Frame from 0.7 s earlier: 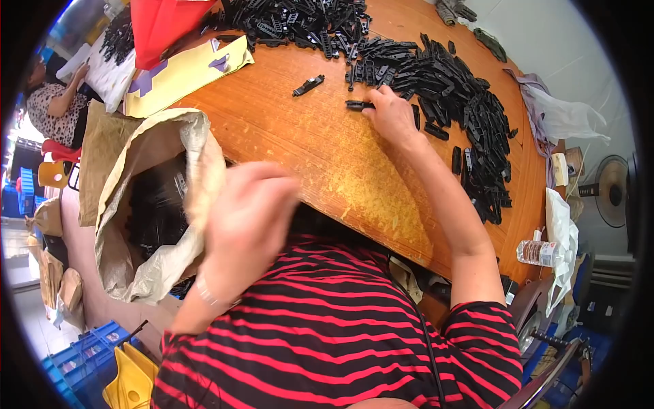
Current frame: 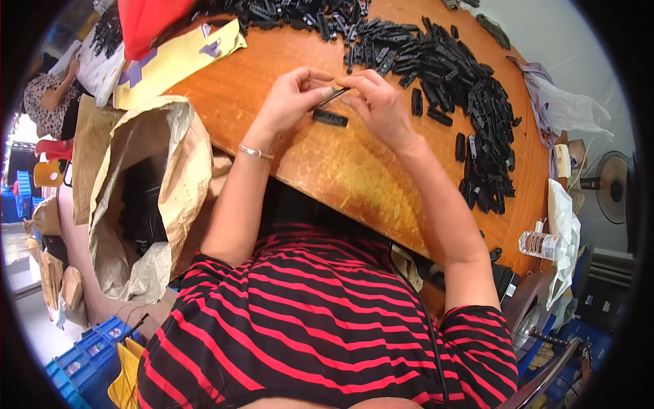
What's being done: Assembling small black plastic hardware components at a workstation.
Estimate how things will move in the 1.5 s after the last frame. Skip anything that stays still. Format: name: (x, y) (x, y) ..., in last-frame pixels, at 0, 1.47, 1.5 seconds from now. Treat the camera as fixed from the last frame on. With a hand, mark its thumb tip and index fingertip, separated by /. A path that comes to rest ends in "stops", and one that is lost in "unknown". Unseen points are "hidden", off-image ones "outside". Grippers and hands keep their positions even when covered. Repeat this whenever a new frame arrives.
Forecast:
black plastic clip with metal insert: (330, 97) (324, 132) (319, 132)
black plastic cover piece: (330, 119) (326, 135) (321, 135)
left hand: (329, 89)/(330, 81) (308, 125)/(297, 122) (298, 129)/(289, 125)
right hand: (346, 96)/(346, 79) (352, 121)/(357, 127) (359, 119)/(364, 125)

